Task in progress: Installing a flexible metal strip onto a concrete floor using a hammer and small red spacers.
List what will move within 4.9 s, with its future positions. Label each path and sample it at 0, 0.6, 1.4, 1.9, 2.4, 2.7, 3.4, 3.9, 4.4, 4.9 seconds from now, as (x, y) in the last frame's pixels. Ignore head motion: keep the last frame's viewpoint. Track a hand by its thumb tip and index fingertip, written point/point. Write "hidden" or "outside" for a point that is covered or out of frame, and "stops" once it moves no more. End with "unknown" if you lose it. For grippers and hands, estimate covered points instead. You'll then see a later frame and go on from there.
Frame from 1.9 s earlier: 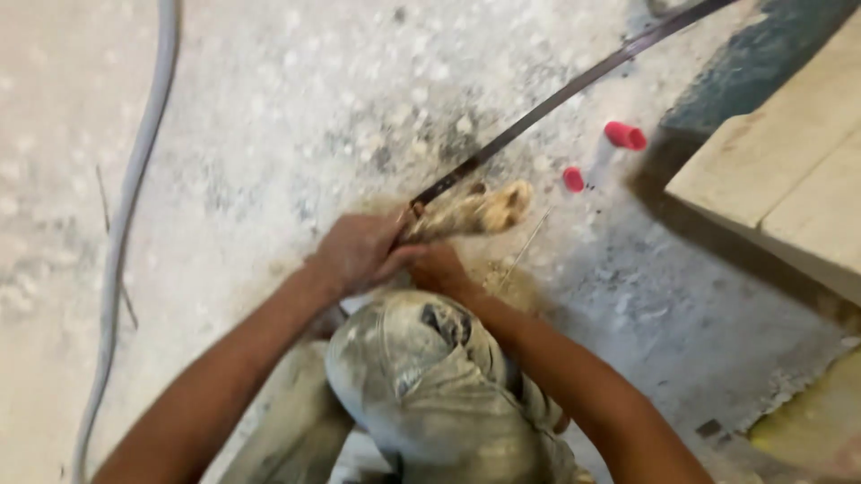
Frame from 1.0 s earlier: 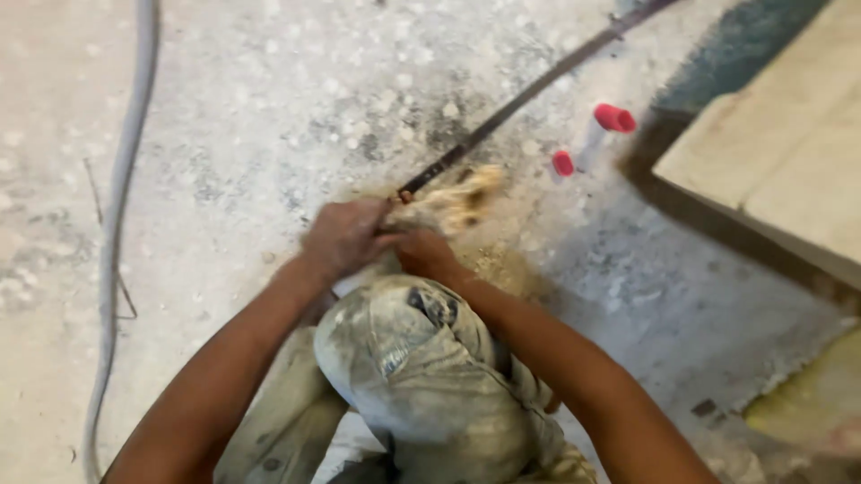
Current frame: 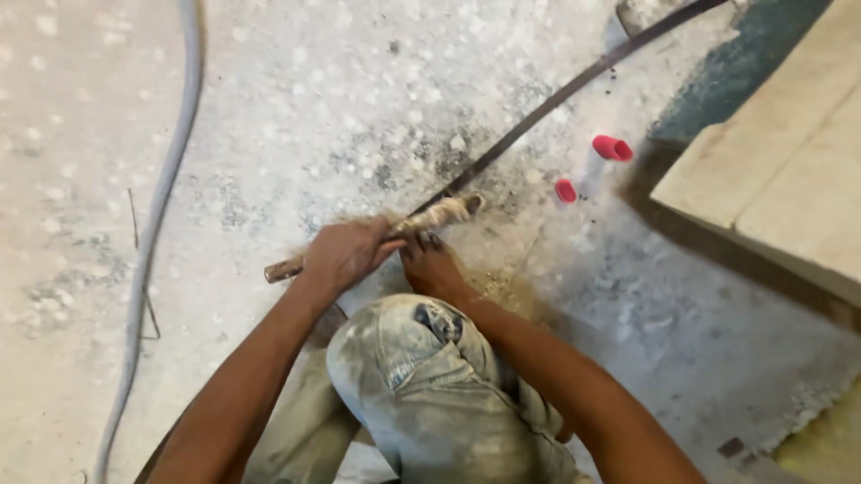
wooden-handled hammer: (393, 231) (375, 178) (328, 137) stops
long flexible metal strip: (433, 202) (417, 193) (412, 177) (409, 178) (406, 175) (401, 178) (412, 171) (408, 179) (412, 172) (417, 173)
small round metal nut: (475, 203) (475, 203) (475, 203) (475, 203) (475, 203) (475, 203) (475, 203) (431, 192) (385, 179) (389, 92)
left hand: (394, 238)/(372, 223) (391, 194)/(366, 189) (403, 198)/(391, 180) (401, 197)/(390, 186) (399, 195)/(389, 185) (393, 191)/(388, 188) (394, 185)/(390, 185) (463, 183)/(459, 166) (417, 189)/(401, 177) (332, 172)/(302, 159)
right hand: (405, 244)/(402, 226) (405, 254)/(396, 216) (578, 170)/(588, 162) (573, 178)/(579, 174) (420, 186)/(427, 181) (418, 180)/(428, 174) (446, 146)/(445, 139) (445, 147)/(445, 145) (443, 151)/(445, 148) (440, 162)/(449, 148)

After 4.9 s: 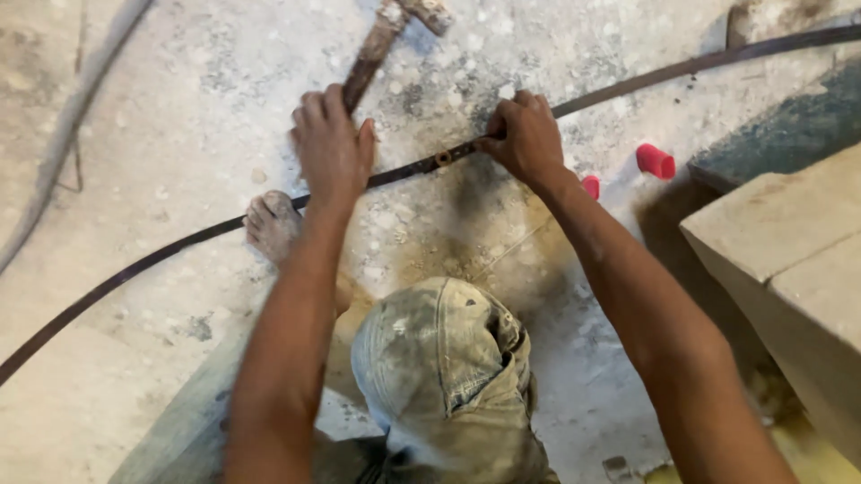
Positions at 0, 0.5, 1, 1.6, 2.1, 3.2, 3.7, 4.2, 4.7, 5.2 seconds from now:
wooden-handled hammer: (363, 70) (407, 199) (434, 212) (417, 216) (434, 219) (416, 222) (360, 135) (359, 119) (358, 128) (360, 130)
long flexible metal strip: (457, 153) (455, 141) (464, 155) (443, 165) (472, 141) (475, 137) (463, 129) (463, 129) (436, 139) (427, 147)
left hand: (359, 117)/(329, 90) (421, 235)/(404, 245) (439, 234)/(431, 229) (430, 227)/(430, 241) (444, 237)/(432, 240) (448, 228)/(439, 235) (382, 146)/(365, 162) (380, 124)/(370, 144) (376, 148)/(361, 148) (375, 152)/(356, 149)
right hand: (481, 147)/(496, 136) (481, 146)/(495, 136) (485, 141)/(499, 132) (451, 165)/(456, 153) (507, 126)/(510, 130) (509, 123)/(512, 123) (594, 197)/(605, 200) (593, 202)/(603, 198) (436, 164)/(443, 160) (457, 144)/(464, 127)

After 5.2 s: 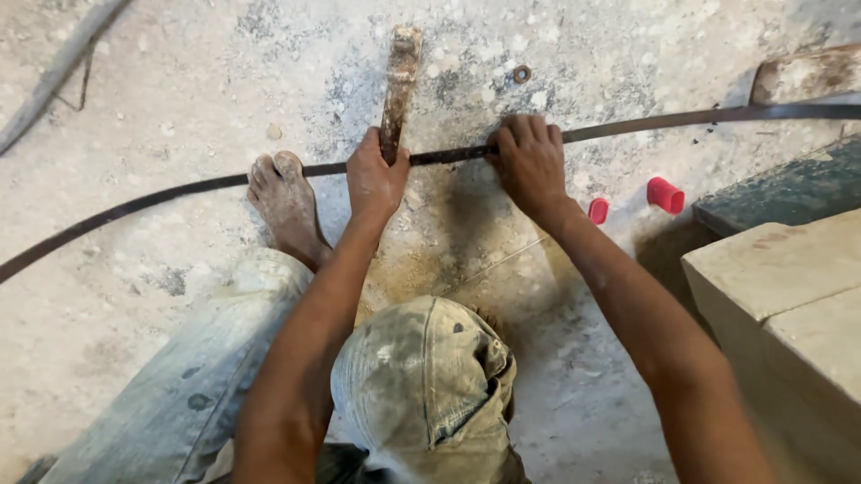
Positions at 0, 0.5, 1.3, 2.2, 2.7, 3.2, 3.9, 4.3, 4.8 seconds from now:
wooden-handled hammer: (391, 124) (391, 124) (409, 125) (437, 139) (437, 134) (429, 226) (432, 225) (432, 239) (462, 254)
long flexible metal strip: (455, 155) (456, 163) (460, 162) (453, 169) (469, 167) (476, 171) (480, 176) (483, 177) (469, 172)
small round metal nut: (521, 74) (521, 74) (521, 74) (446, 174) (707, 102) stops
left hand: (405, 150)/(386, 143) (404, 147)/(387, 145) (441, 161)/(411, 156) (445, 167)/(415, 155) (443, 167)/(416, 154) (435, 242)/(422, 257) (439, 255)/(434, 250) (434, 254)/(429, 268) (463, 274)/(453, 268)
right hand: (485, 159)/(497, 143) (492, 169)/(496, 150) (489, 167)/(495, 151) (457, 181)/(461, 169) (470, 178)/(479, 158) (495, 170)/(499, 173) (494, 181)/(497, 181) (507, 151)/(523, 133) (531, 157)/(546, 136)

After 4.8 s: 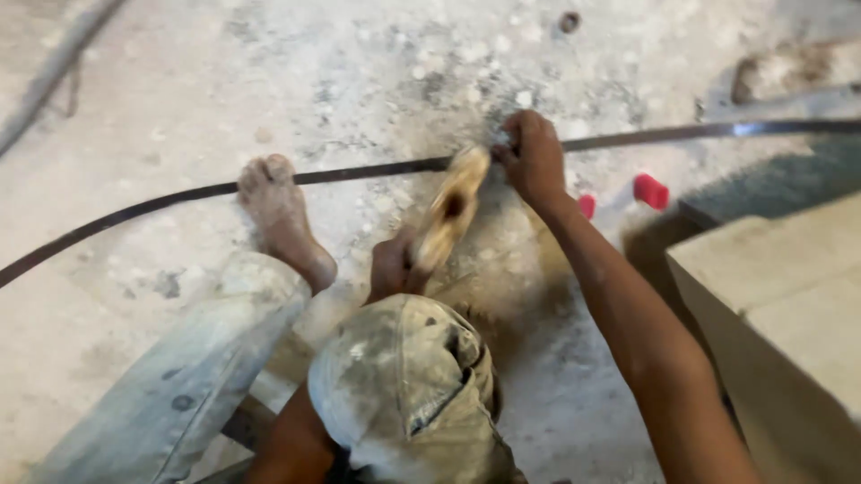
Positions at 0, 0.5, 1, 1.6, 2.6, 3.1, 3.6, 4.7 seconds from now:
wooden-handled hammer: (437, 235) (418, 212) (425, 243) (430, 198) hidden hidden hidden (520, 310)
long flexible metal strip: (441, 164) (471, 157) (469, 195) (479, 167) hidden hidden outside outside
left hand: (439, 252)/(432, 251) (418, 257)/(403, 268) (417, 258)/(407, 257) (442, 226)/(427, 225) outside unknown
right hand: (498, 146)/(509, 125) (492, 153)/(502, 136) (503, 182)/(510, 170) (505, 155)/(509, 153) unknown

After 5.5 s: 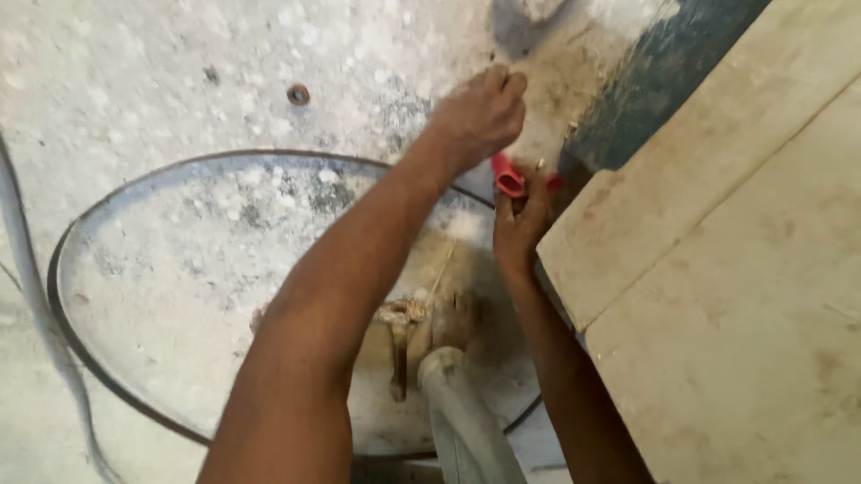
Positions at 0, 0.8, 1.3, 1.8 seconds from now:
left hand: (503, 116)/(500, 109) (496, 145)/(510, 117) (506, 62)/(505, 52) (504, 206)/(503, 195)
right hand: (502, 186)/(516, 165) (491, 189)/(500, 171) (492, 201)/(498, 184) (492, 204)/(502, 188)

